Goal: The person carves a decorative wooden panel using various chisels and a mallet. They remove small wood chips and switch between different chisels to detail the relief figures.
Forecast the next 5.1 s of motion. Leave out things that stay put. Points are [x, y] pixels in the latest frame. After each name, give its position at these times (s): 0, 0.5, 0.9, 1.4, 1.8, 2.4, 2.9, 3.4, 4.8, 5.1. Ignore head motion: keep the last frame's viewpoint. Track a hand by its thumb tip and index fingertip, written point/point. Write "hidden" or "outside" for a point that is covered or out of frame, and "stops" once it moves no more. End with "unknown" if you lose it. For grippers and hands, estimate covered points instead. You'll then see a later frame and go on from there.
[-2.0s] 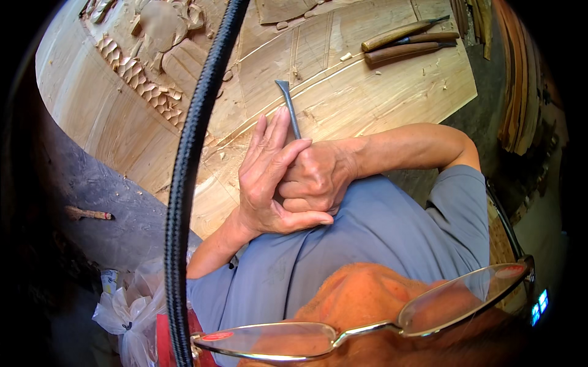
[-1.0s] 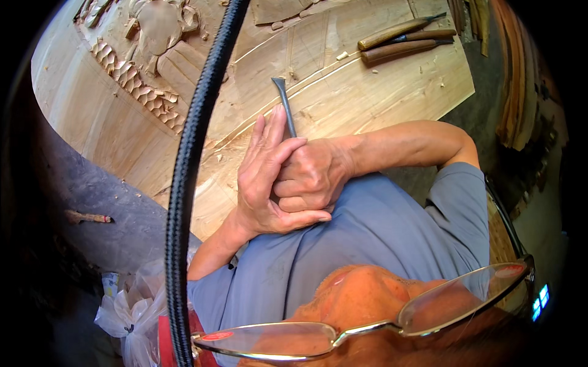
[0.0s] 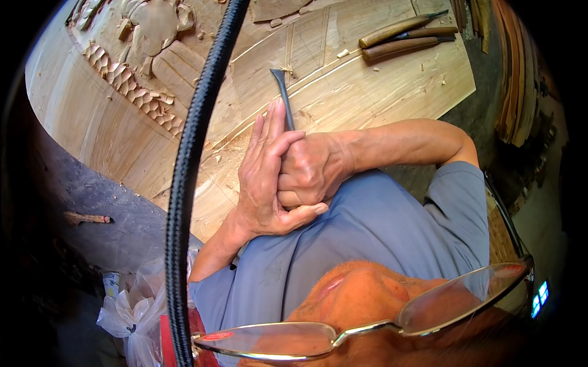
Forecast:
left hand: [326, 208]/[299, 131] [330, 213]/[298, 131] [321, 205]/[298, 131] [322, 202]/[296, 124] [334, 222]/[292, 128] [335, 212]/[293, 130] [331, 205]/[292, 129] [326, 201]/[291, 122] [327, 199]/[293, 121] [333, 209]/[295, 125]
right hand: [296, 201]/[290, 186] [300, 205]/[291, 190] [299, 203]/[285, 188] [296, 199]/[286, 184] [297, 203]/[291, 188] [300, 203]/[295, 188] [296, 201]/[290, 188] [295, 197]/[284, 184] [299, 194]/[287, 181] [303, 203]/[302, 187]

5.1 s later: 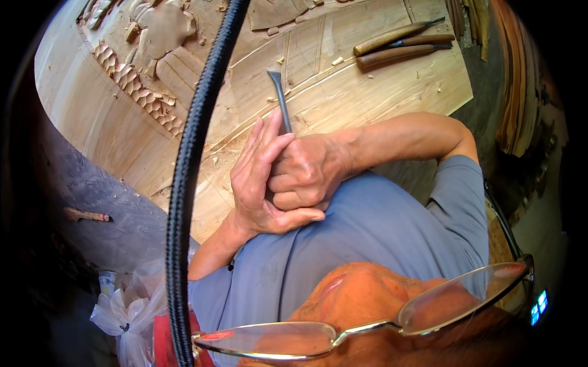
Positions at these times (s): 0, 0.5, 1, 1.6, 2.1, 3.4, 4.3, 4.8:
fishtail chisel with dark handle: [286, 120] [286, 118] [287, 112] [287, 115] [288, 110] [405, 101] [313, 99] [294, 114]
left hand: [323, 212]/[288, 130] [319, 201]/[291, 128] [320, 202]/[288, 123] [321, 203]/[290, 125] [322, 201]/[293, 120] [355, 161]/[351, 156] [319, 152]/[312, 103] [317, 191]/[296, 124]
right hand: [294, 206]/[294, 190] [293, 199]/[289, 186] [292, 195]/[289, 182] [293, 200]/[289, 186] [293, 191]/[290, 180] [370, 127]/[383, 123] [303, 156]/[308, 148] [290, 181]/[289, 170]

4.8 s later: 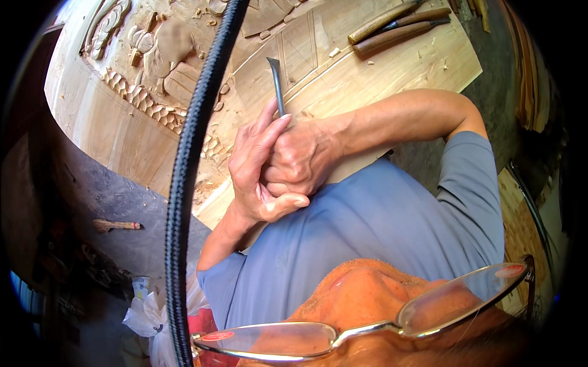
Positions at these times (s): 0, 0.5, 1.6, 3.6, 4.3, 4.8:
fishtail chisel with dark handle: [280, 105] [271, 116] [223, 121] [219, 113] [227, 99] [154, 49]
left hand: [311, 206]/[281, 116] [306, 228]/[271, 134] [247, 260]/[206, 140] [243, 226]/[194, 129] [247, 249]/[207, 104] [103, 222]/[117, 127]
right hand: [280, 190]/[278, 176] [275, 208]/[271, 191] [226, 230]/[220, 210] [226, 215]/[207, 200] [232, 214]/[222, 191] [41, 196]/[67, 134]

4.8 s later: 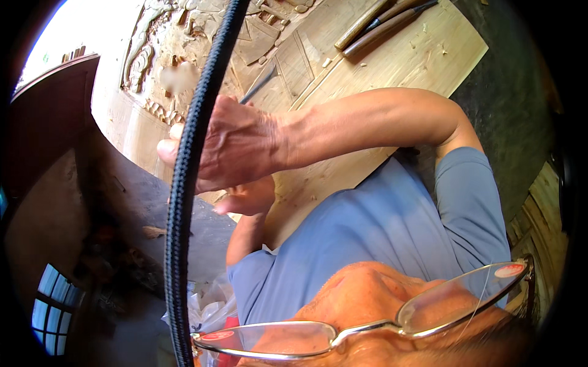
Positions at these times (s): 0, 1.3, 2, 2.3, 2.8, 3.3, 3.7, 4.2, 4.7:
fishtail chisel with dark handle: [247, 97] [245, 95] [246, 94] [247, 93] [298, 98] [369, 113] [337, 135] hidden hidden
left hand: [217, 207]/[217, 144] [282, 167]/[246, 94] [288, 160]/[258, 95] [292, 157]/[263, 95] [312, 132]/[275, 95] [324, 163]/[319, 150] [310, 140]/[316, 126] [324, 189]/[323, 171] [312, 194]/[300, 165]
right hand: [175, 193]/[196, 153] [182, 155]/[185, 142] [188, 158]/[195, 139] [189, 165]/[198, 145] [219, 121]/[227, 120] [431, 109]/[413, 94] [387, 128]/[362, 121] outside unknown

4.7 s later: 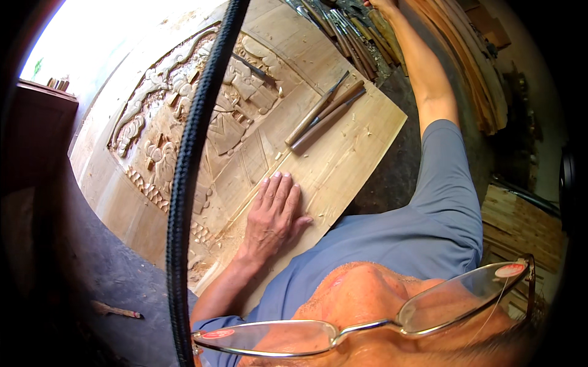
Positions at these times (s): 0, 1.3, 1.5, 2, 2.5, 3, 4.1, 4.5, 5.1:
narrow chisel with gray-brown handle: hidden [306, 101] [291, 92] [238, 143] hidden hidden hidden hidden hidden
left hand: [309, 218]/[296, 185] [294, 108]/[289, 94] [290, 101]/[261, 79] [293, 100]/[237, 75] [291, 103]/[241, 76] [289, 100]/[237, 74] [285, 108]/[226, 93] [288, 116]/[229, 101] [281, 109]/[224, 101]
right hand: outside [318, 97]/[312, 93] [304, 87]/[298, 85] [272, 84]/[262, 81] [264, 84]/[261, 82] [261, 84]/[261, 83] [252, 104]/[252, 102] stops

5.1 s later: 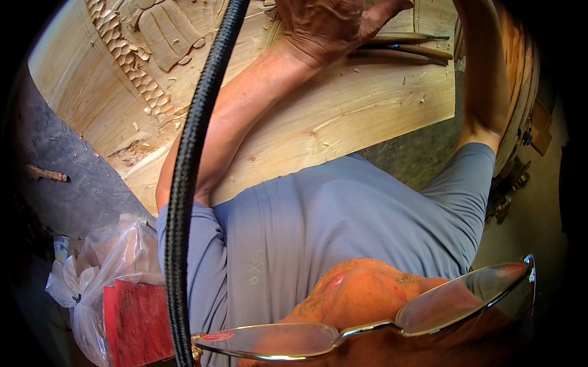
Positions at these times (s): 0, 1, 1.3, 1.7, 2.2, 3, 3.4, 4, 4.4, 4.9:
left hand: outside [402, 1]/outside outside outside outside outside outside outside outside outside

